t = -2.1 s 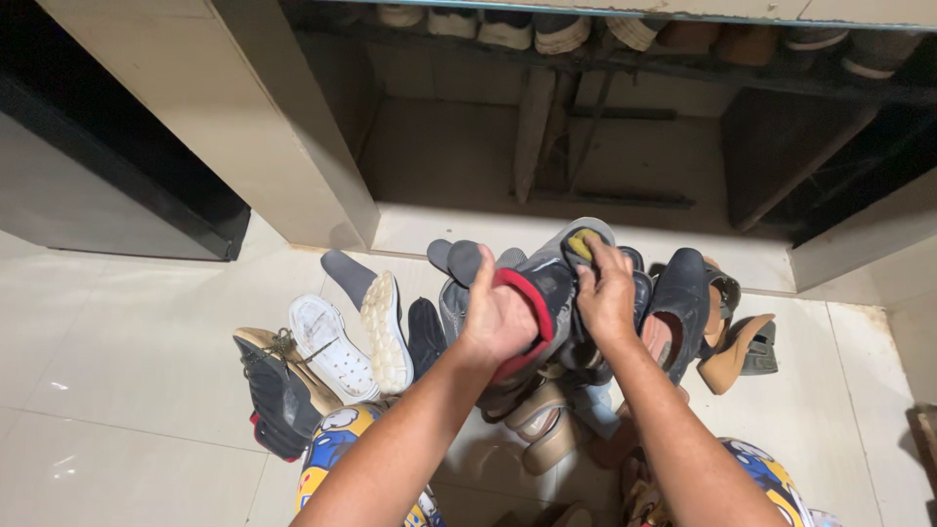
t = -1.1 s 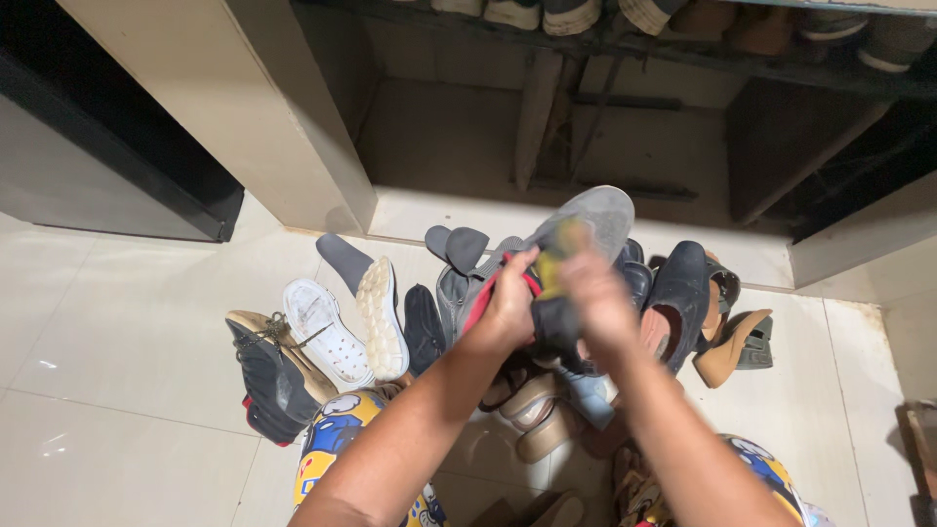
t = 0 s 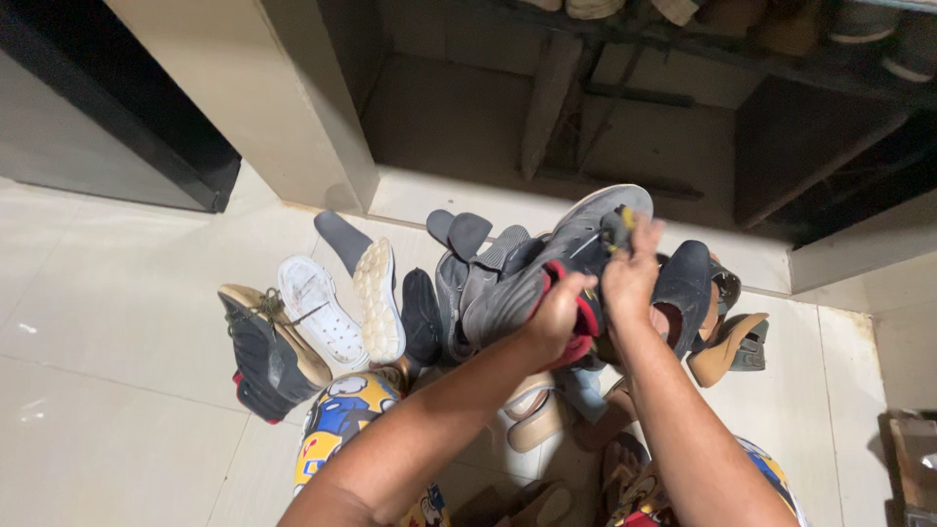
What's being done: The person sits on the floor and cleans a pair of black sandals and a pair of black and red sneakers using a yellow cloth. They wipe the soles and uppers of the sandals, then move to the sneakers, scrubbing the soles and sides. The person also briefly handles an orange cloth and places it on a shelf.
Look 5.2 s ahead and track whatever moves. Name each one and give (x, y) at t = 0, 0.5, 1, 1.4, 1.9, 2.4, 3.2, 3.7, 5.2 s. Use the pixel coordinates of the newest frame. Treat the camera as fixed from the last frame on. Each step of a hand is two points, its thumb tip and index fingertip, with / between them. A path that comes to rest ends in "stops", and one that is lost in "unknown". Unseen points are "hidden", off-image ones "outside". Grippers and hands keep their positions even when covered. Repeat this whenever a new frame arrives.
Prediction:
black high-top sneaker with red lining: (545, 271) (549, 251) (550, 269) (545, 232) (580, 255) (571, 229) (590, 266) (545, 263) (564, 248)
yellow and dark grey cloth: (616, 234) (588, 245) (582, 249) (598, 305) (604, 235) (565, 268) (617, 333) (634, 275) (605, 251)
left hand: (586, 279)/(593, 302) (561, 239)/(584, 253) (558, 249)/(583, 269) (558, 229)/(566, 227) (592, 269)/(601, 260) (542, 227)/(565, 231) (601, 242)/(617, 257) (563, 245)/(570, 254) (587, 276)/(591, 288)
right hand: (625, 252)/(641, 213) (576, 270)/(584, 237) (585, 275)/(576, 239) (636, 271)/(624, 246) (608, 245)/(612, 216) (575, 301)/(565, 270) (652, 267)/(616, 270) (632, 275)/(627, 250) (609, 258)/(609, 232)

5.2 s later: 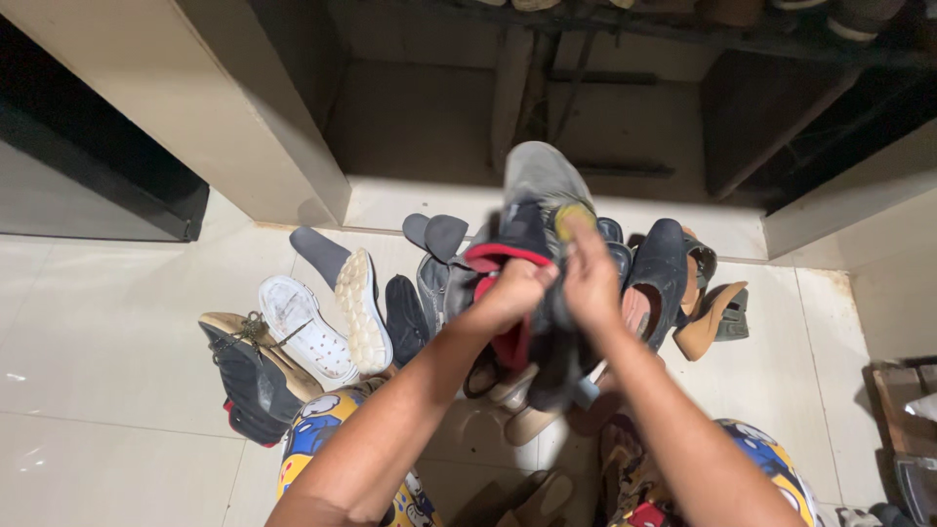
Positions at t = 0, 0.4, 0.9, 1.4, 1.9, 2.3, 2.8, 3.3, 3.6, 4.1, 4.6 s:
black high-top sneaker with red lining: (530, 242) (531, 262) (538, 260) (529, 248) (511, 225) (517, 230) (515, 215) (538, 211) (538, 209) (563, 206) (585, 190)
yellow and dark grey cloth: (568, 242) (571, 256) (576, 245) (566, 251) (566, 249) (567, 259) (562, 290) (565, 336) (559, 346) (556, 334) (555, 323)
left hand: (555, 267)/(560, 279) (549, 292)/(555, 290) (555, 285)/(560, 284) (545, 262)/(545, 274) (523, 236)/(527, 248) (528, 238)/(529, 253) (509, 223)/(515, 225) (517, 215)/(527, 220) (520, 219)/(530, 227) (524, 226)/(514, 210) (537, 212)/(471, 170)
right hand: (572, 248)/(569, 222) (566, 276)/(564, 249) (572, 266)/(569, 240) (559, 260)/(552, 244) (568, 264)/(564, 234) (576, 263)/(565, 233) (589, 279)/(577, 248) (580, 267)/(562, 252) (583, 273)/(552, 260) (583, 262)/(568, 249) (607, 240)/(583, 228)

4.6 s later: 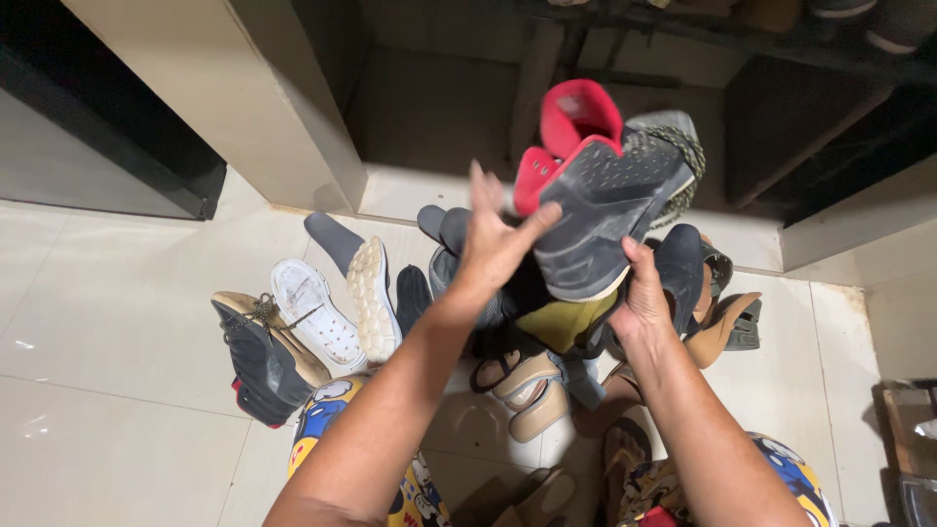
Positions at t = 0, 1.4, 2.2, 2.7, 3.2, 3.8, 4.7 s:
black high-top sneaker with red lining: (603, 190) (553, 216) (522, 286) (507, 297) (502, 323) (495, 326) (554, 337)
yellow and dark grey cloth: (565, 322) (585, 280) (571, 284) (548, 307) (565, 295) (561, 315) (625, 295)
left hand: (557, 209)/(492, 163) (558, 250)/(542, 225) (552, 338)/(514, 301) (532, 335)/(497, 311) (526, 356)/(498, 334) (519, 361)/(492, 337) (456, 315)/(476, 356)
right hand: (623, 241)/(599, 228) (583, 264)/(580, 256) (562, 299)/(583, 265) (545, 332)/(552, 296) (560, 337)/(559, 308) (550, 352)/(553, 314) (593, 300)/(611, 270)

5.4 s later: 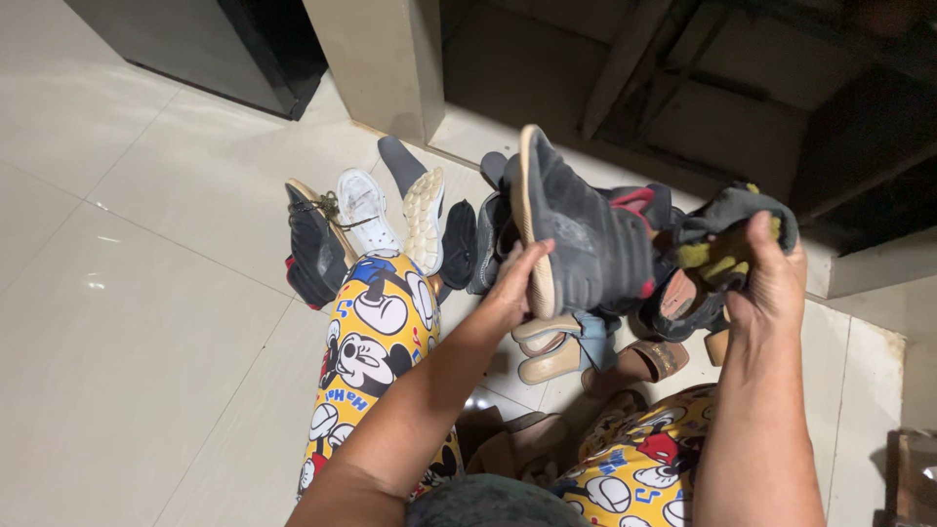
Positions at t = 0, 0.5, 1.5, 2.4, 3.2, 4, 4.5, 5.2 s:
black high-top sneaker with red lining: (578, 234) (585, 264) (593, 274) (576, 241) (551, 226) (579, 236) (596, 255) (566, 241)
yellow and dark grey cloth: (728, 237) (605, 269) (636, 234) (595, 264) (624, 246) (637, 252) (618, 266) (611, 272)
left hand: (547, 240)/(548, 238) (581, 297)/(547, 259) (595, 312)/(557, 257) (576, 274)/(545, 236) (554, 239)/(519, 250) (589, 284)/(569, 234) (594, 305)/(569, 249) (558, 246)/(567, 249)
right hand: (757, 219)/(755, 207) (618, 245)/(627, 213) (627, 229)/(657, 208) (596, 263)/(599, 237) (616, 257)/(624, 219) (625, 266)/(626, 236) (614, 277)/(611, 244) (590, 274)/(588, 240)

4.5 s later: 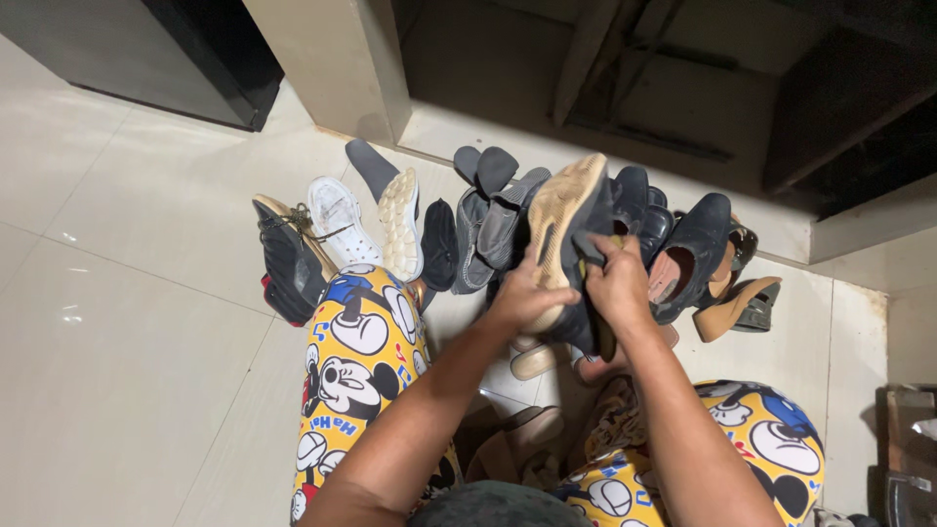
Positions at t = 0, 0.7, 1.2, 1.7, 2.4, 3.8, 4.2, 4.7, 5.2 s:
black high-top sneaker with red lining: (571, 246) (540, 234) (553, 232) (546, 224) (546, 217) (607, 229) (626, 294) (624, 279) (644, 277)
yellow and dark grey cloth: (594, 255) (587, 263) (603, 235) (603, 238) (625, 239) (602, 251) (690, 223) (678, 223) (701, 234)
left hand: (574, 297)/(544, 241) (532, 240)/(542, 241) (527, 231)/(557, 234) (520, 224)/(549, 224) (554, 241)/(522, 216) (599, 326)/(561, 252) (614, 357)/(582, 278) (604, 345)/(574, 271) (597, 353)/(582, 261)
right hand: (591, 266)/(585, 234) (566, 267)/(561, 232) (592, 262)/(587, 216) (596, 266)/(584, 218) (624, 260)/(620, 219) (600, 256)/(605, 222) (683, 229)/(700, 205) (676, 229)/(694, 205) (707, 211)/(711, 193)

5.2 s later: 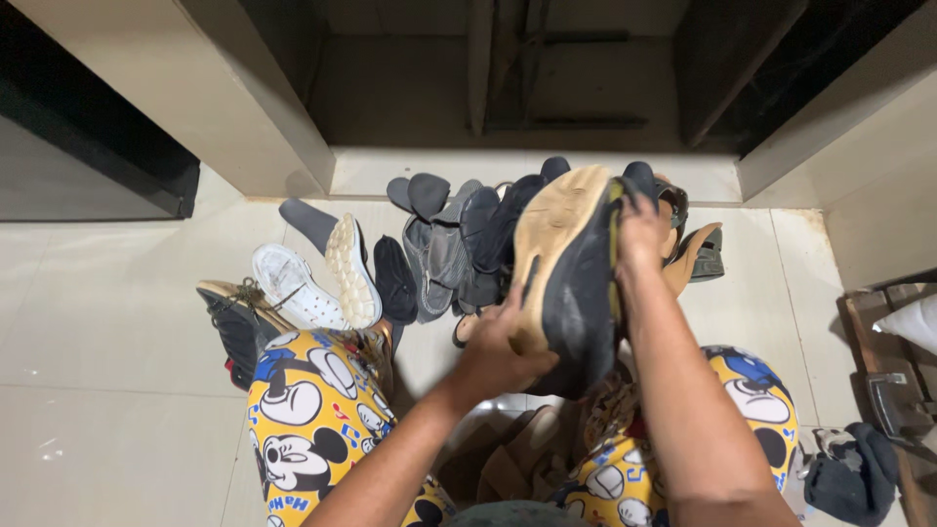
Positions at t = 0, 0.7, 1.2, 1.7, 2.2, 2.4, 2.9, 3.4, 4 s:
black high-top sneaker with red lining: (571, 278) (554, 261) (560, 259) (572, 282) (554, 260) (548, 252) (526, 262) (498, 261) (495, 232)
yellow and dark grey cloth: (621, 220) (600, 204) (602, 178) (634, 175) (607, 211) (618, 301) (543, 228) (503, 251) (559, 183)
left hand: (548, 362)/(512, 278) (535, 319)/(505, 249) (527, 319)/(504, 251) (525, 336)/(526, 264) (487, 301)/(504, 243) (472, 292)/(487, 237) (425, 228)/(451, 257) (412, 230)/(489, 239) (446, 228)/(477, 228)
right hand: (619, 198)/(618, 180) (606, 193)/(612, 169) (602, 179)/(604, 157) (636, 155)/(605, 166) (596, 199)/(573, 208) (617, 199)/(586, 206) (549, 264)/(539, 227) (541, 277)/(487, 234) (559, 211)/(564, 168)

